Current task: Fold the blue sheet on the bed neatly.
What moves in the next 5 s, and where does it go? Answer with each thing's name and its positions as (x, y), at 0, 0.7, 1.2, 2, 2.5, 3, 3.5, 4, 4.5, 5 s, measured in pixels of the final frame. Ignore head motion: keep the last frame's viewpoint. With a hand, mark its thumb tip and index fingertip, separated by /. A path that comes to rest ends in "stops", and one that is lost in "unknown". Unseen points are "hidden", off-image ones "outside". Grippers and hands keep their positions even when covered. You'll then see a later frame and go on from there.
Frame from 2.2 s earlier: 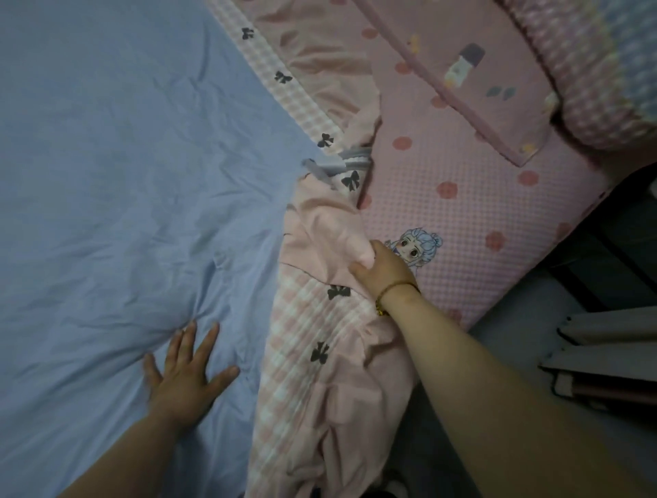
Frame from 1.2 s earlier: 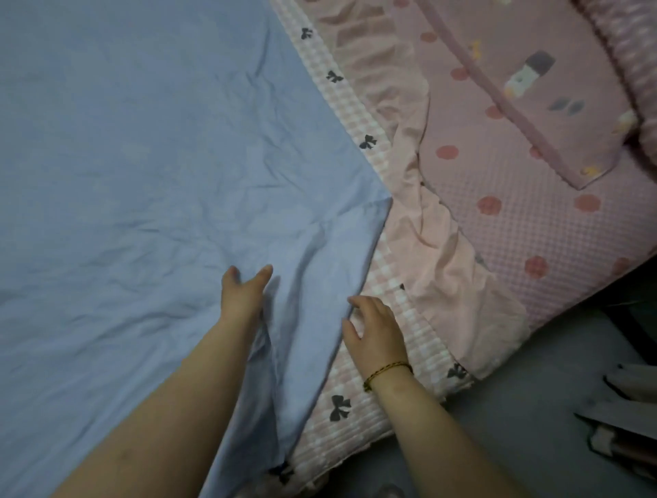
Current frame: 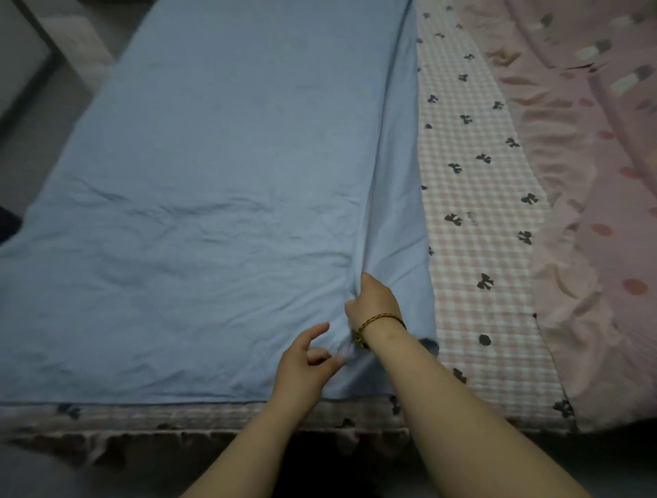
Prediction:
light blue sheet: (246, 175) (174, 173) (105, 185) (94, 170) (122, 188) (114, 188) (126, 164) (173, 165) (172, 156) (165, 158)
left hand: (344, 356)/(332, 322) (144, 264)/(135, 268) (9, 312)/outside outside outside outside outside (84, 177)/(100, 191) (84, 147)/(93, 160) (37, 143)/(54, 155)
right hand: (355, 295)/(353, 289) (108, 326)/(116, 312) outside outside outside outside outside (38, 211)/(45, 217) (49, 201)/(56, 206) outside/(10, 216)

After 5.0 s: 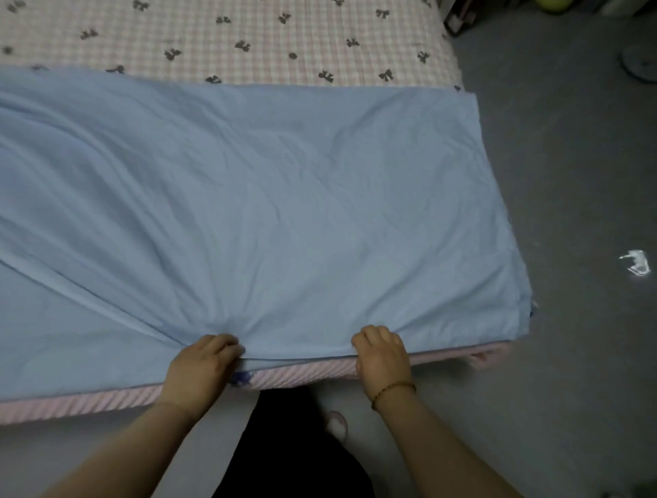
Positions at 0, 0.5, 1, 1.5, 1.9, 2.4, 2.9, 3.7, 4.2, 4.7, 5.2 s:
light blue sheet: (231, 221) (285, 226) (349, 222) (347, 222) (280, 223) (148, 231) (61, 217) (91, 228) outside outside outside
left hand: (239, 363)/(243, 356) (344, 357)/(355, 347) (389, 344)/(386, 343) (401, 343)/(398, 340) (320, 334)/(313, 332) (88, 338)/(101, 321) outside outside outside outside outside
right hand: (364, 352)/(356, 352) (474, 329)/(470, 331) (517, 322)/(530, 323) (519, 313)/(514, 313) (508, 316)/(524, 294) (176, 337)/(175, 307) (135, 325)/(133, 336) (146, 392)/(138, 388) outside outside outside

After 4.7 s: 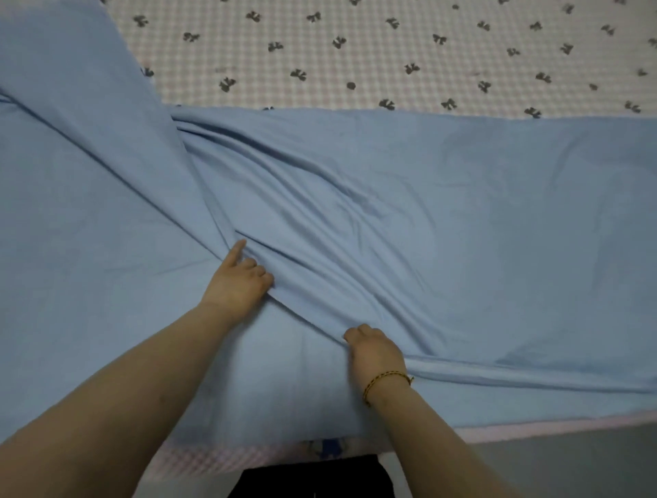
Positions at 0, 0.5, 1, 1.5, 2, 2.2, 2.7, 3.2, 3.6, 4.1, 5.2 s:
light blue sheet: (328, 257) (320, 265) (279, 279) (177, 278) (116, 269) (107, 269) (81, 264) (64, 286) outside outside outside
left hand: (233, 293)/(245, 296) (202, 398)/(204, 402) (187, 421)/(193, 429) (61, 322)/(55, 341) (53, 267)/(53, 277) (66, 267)/(108, 264) outside outside outside outside outside
right hand: (357, 346)/(344, 329) (346, 421)/(339, 428) (342, 444)/(341, 449) (128, 371)/(145, 347) (81, 357)/(72, 355) (52, 347)/(59, 355) (75, 358)/(65, 360) (68, 450)/(47, 429) outside outside outside

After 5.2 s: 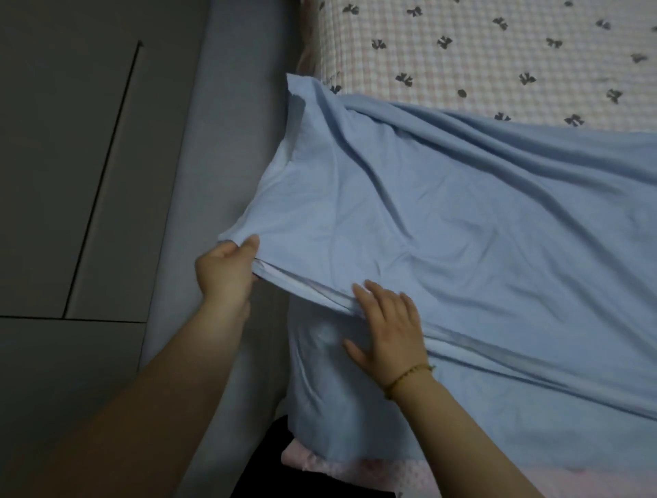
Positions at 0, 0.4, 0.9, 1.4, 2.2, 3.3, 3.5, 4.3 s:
light blue sheet: (483, 267) (508, 292) (474, 300) (456, 291) outside outside outside outside
checkered bow-print bedspread with pink ruffle: (488, 60) (488, 60) (488, 60) (488, 60) (547, 14) (620, 9) outside outside
left hand: (255, 238)/(253, 247) (195, 300)/(191, 296) (249, 418)/(254, 408) (265, 384)/(278, 374) (232, 405)/(248, 398) (185, 319)/(230, 314) (231, 311)/(241, 286) (276, 147)/(285, 158)
right hand: (340, 335)/(354, 284) (427, 342)/(425, 335) (405, 449)/(403, 441) (369, 453)/(368, 420) (217, 404)/(213, 415) (247, 311)/(234, 349) (247, 306)/(244, 339) outside

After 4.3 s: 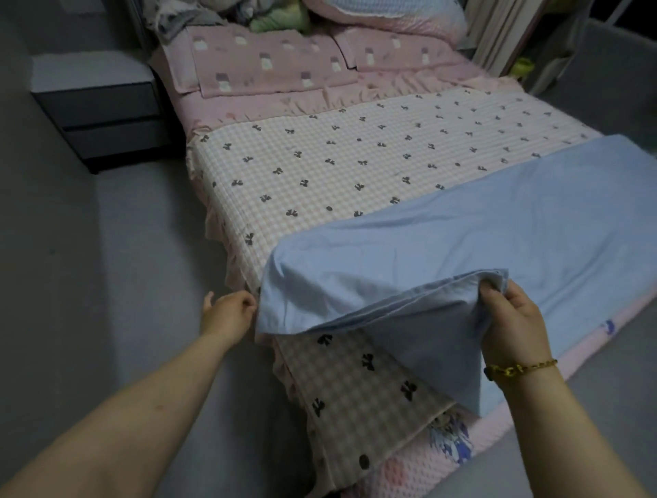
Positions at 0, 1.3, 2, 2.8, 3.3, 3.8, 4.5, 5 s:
light blue sheet: (493, 246) (447, 186) (458, 201) (469, 231) (588, 15) (527, 133) (471, 238) (491, 239)
left hand: (249, 299)/(255, 301) (239, 252)/(237, 256) (217, 217)/(227, 216) (263, 234)/(267, 233) outside unknown
right hand: (478, 267)/(463, 288) (490, 144)/(494, 150) (414, 298)/(404, 298) (439, 354)/(434, 351) unknown

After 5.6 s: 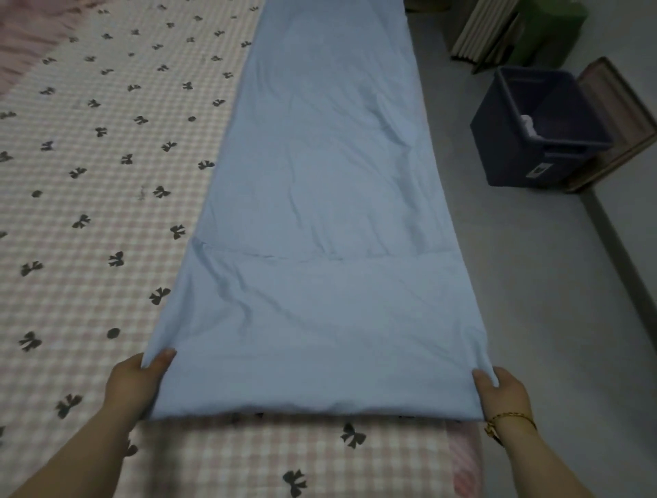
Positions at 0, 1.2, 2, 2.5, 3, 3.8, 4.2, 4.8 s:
light blue sheet: (323, 200) (359, 205) (349, 176) (345, 141) (338, 109) (341, 29) (348, 3) (339, 2)
left hand: (174, 353)/(165, 366) (402, 297)/(368, 290) (387, 264)/(368, 287) (408, 180)/(370, 199) (412, 115)/(368, 143) (400, 12)/(365, 33) (392, 13)/(371, 34) (388, 3)/(373, 1)
right hand: (476, 371)/(477, 378) (499, 292)/(487, 282) (416, 173)/(420, 175) (405, 116)/(402, 123) (402, 72)/(396, 76) (397, 4)/(394, 5) (401, 3)/(402, 7) outside/(393, 1)

